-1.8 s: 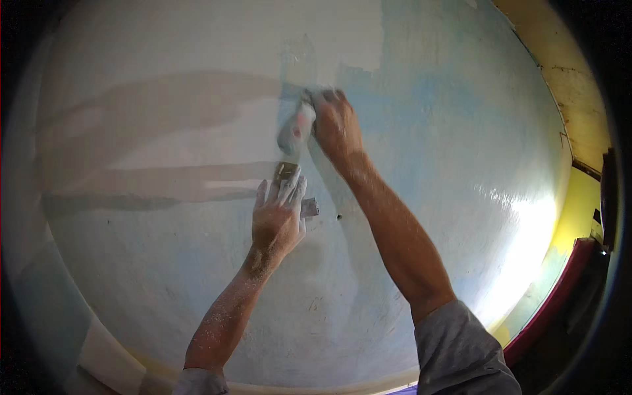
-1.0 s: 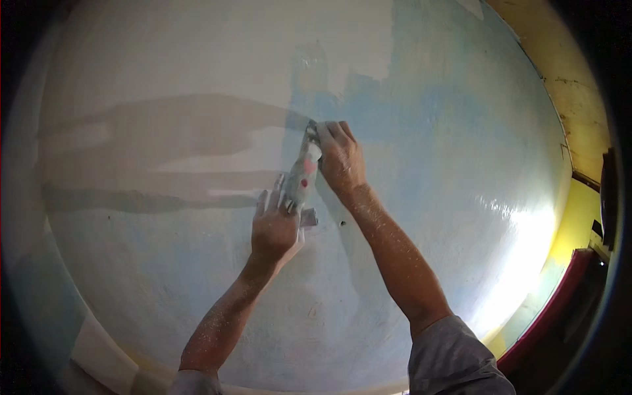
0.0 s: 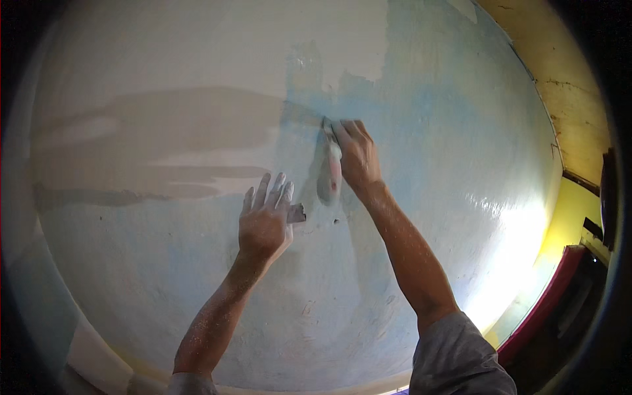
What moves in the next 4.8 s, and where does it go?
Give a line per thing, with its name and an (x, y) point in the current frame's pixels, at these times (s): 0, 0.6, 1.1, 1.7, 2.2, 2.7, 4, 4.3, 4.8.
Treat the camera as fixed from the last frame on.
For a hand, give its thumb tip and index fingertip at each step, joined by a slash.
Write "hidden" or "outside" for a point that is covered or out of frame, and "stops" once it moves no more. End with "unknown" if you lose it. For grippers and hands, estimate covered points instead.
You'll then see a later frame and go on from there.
putty knife with gray and red handle: (334, 151) (344, 88) (298, 180) (340, 125) (347, 60) (334, 95) (357, 68) (352, 75) (332, 67)
folded piece of sandpaper: (291, 213) (302, 213) (307, 212) (301, 216) (315, 216) hidden (307, 230) (308, 231) (303, 232)
left hand: (283, 213)/(287, 184) (298, 208)/(297, 181) (296, 208)/(300, 180) (292, 213)/(300, 184) (305, 215)/(312, 186) unknown
right hand: (337, 141)/(334, 125) (354, 100)/(347, 79) (308, 157)/(307, 149) (349, 118)/(338, 99) (357, 74)/(350, 58) (340, 98)/(331, 80) (364, 79)/(357, 62) (360, 79)/(355, 62) (343, 74)/(333, 58)

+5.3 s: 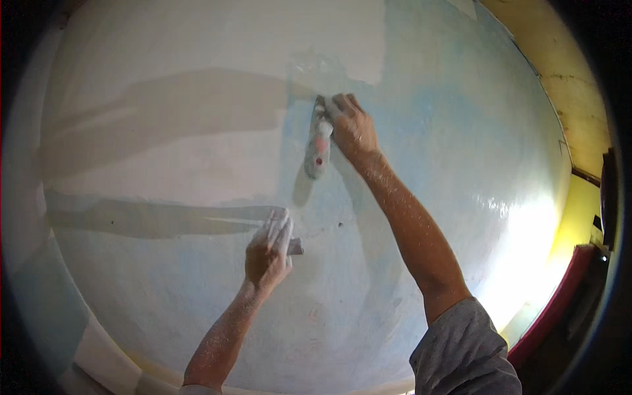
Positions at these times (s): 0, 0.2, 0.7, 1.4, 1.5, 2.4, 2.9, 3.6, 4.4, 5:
putty knife with gray and red handle: (323, 128) (364, 229) (386, 389) (392, 311) (393, 309) (424, 256) (379, 116) (364, 96) (363, 83) (340, 71)
folded piece of sandpaper: (291, 246) (292, 233) (308, 153) (309, 154) (307, 154) (304, 154) (312, 154) (294, 186) (283, 200) (275, 209)
left hand: (283, 242)/(290, 220) (278, 228)/(284, 210) (306, 144)/(313, 119) (296, 152)/(312, 124) (296, 151)/(311, 123) (295, 149)/(306, 122) (299, 153)/(310, 123) (287, 178)/(296, 151) (275, 193)/(287, 167) (270, 205)/(282, 177)
right hand: (332, 115)/(330, 109) (357, 219)/(353, 198) (379, 380)/(381, 377) (370, 294)/(370, 281) (370, 290)/(370, 277) (397, 235)/(394, 226) (373, 107)/(369, 89) (363, 95)/(352, 77) (362, 79)/(348, 64) (344, 75)/(331, 60)

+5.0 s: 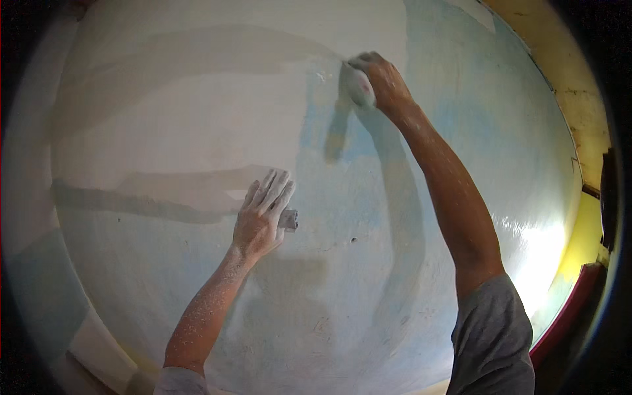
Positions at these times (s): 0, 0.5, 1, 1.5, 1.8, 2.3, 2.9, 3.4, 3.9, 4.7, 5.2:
putty knife with gray and red handle: (357, 79) (333, 159) (425, 152) (412, 108) (403, 116) (388, 87) (370, 85) (362, 74) (347, 88) (291, 225) (306, 342)
folded piece of sandpaper: (284, 218) (266, 247) (259, 250) (262, 250) (263, 252) (262, 253) (271, 252) (267, 253) (260, 257) (257, 254) (328, 353)
left hand: (279, 213)/(293, 185) (263, 239)/(272, 214) (256, 244)/(268, 219) (263, 239)/(268, 218) (267, 240)/(270, 219) (266, 241)/(268, 218) (274, 242)/(274, 220) (268, 245)/(269, 224) (264, 248)/(265, 229) (279, 265)/(252, 226) (321, 359)/(322, 337)
right hand: (360, 83)/(348, 67) (344, 144)/(333, 129) (411, 141)/(404, 121) (404, 103)/(394, 85) (396, 102)/(387, 84) (384, 86)/(374, 70) (372, 90)/(359, 70) (361, 79)/(352, 62) (349, 82)/(334, 62) (315, 215)/(311, 215) (342, 359)/(344, 360)

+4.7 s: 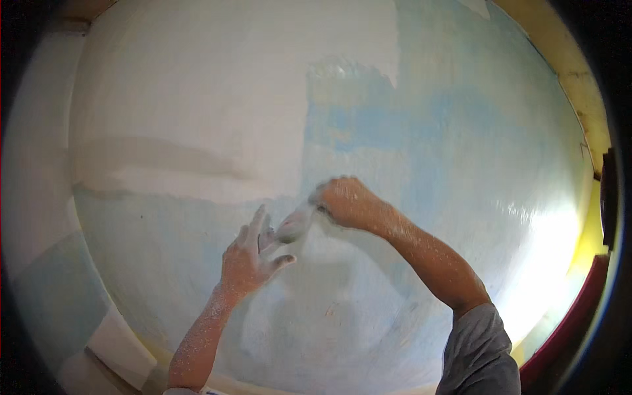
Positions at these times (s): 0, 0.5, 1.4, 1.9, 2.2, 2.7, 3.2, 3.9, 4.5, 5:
putty knife with gray and red handle: (302, 214) (318, 335) (319, 352) (319, 343) (326, 330) (371, 117) (390, 111) (386, 83) (395, 81) (371, 89)
folded piece of sandpaper: (268, 243) (341, 346) (349, 345) (377, 326) (395, 312) (425, 285) (453, 231) (463, 193) (459, 124) (463, 132)
left hand: (290, 255)/(263, 216) (333, 352)/(334, 330) (336, 357)/(340, 347) (328, 337)/(335, 335) (339, 324)/(334, 315) (361, 117)/(372, 101) (385, 102)/(390, 89) (375, 82)/(384, 76) (385, 82)/(390, 78) (371, 76)/(380, 72)
right hand: (326, 204)/(322, 204) (355, 352)/(357, 353) (349, 347)/(353, 349) (345, 347)/(349, 334) (347, 348)/(344, 334) (432, 292)/(422, 291) (460, 236)/(451, 229) (469, 197)/(462, 189) (465, 135)/(466, 128) (467, 140)/(470, 131)

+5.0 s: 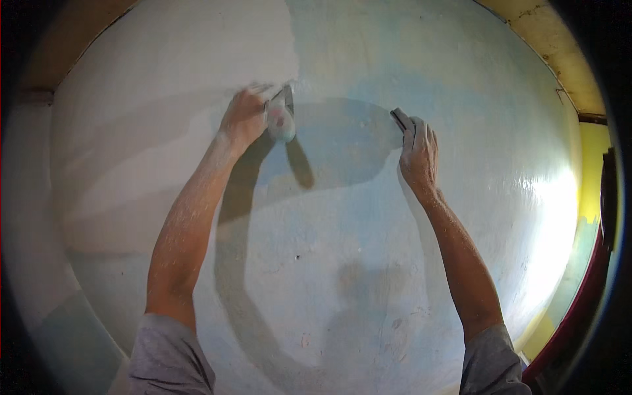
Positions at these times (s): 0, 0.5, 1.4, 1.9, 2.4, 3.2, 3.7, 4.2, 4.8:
putty knife with gray and red handle: (279, 112) (281, 108) (300, 84) (256, 109) (240, 79) (230, 90) (232, 70) (252, 70) (221, 92)
folded piece of sandpaper: (403, 123) (401, 124) (407, 130) (382, 120) (382, 128) (394, 145) (387, 142) (379, 150) (383, 160)
left hand: (275, 99)/(284, 91) (277, 98)/(287, 87) (286, 84)/(293, 77) (255, 96)/(266, 83) (243, 85)/(251, 73) (228, 84)/(236, 72) (227, 72)/(239, 65) (245, 60)/(256, 54) (224, 75)/(233, 70)
right hand: (409, 131)/(411, 120) (409, 133)/(409, 122) (415, 133)/(415, 125) (395, 128)/(394, 116) (392, 133)/(393, 124) (403, 149)/(400, 138) (399, 149)/(396, 137) (389, 156)/(386, 146) (396, 165)/(393, 158)

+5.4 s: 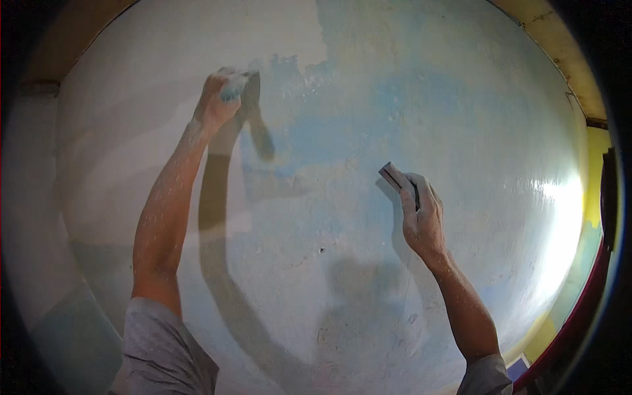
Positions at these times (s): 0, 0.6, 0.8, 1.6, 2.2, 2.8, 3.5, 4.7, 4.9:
putty knife with gray and red handle: (235, 85) (219, 68) (220, 88) (231, 53) (222, 124) (243, 84) (254, 73) (285, 64) (290, 90)
folded piece of sandpaper: (395, 180) (392, 181) (397, 183) (382, 183) (384, 202) (373, 213) (394, 221) (381, 235) (391, 257)
left hand: (233, 84)/(243, 76) (216, 80)/(225, 69) (214, 83)/(222, 76) (225, 63)/(233, 58) (224, 109)/(233, 103) (249, 79)/(257, 74) (258, 64)/(260, 65) (278, 68)/(286, 66) (286, 97)/(292, 94)
right hand: (407, 188)/(404, 176) (407, 192)/(405, 181) (405, 192)/(402, 179) (395, 191)/(393, 180) (400, 208)/(397, 198) (387, 218)/(384, 211) (404, 228)/(402, 218) (393, 242)/(392, 234) (400, 266)/(398, 262)

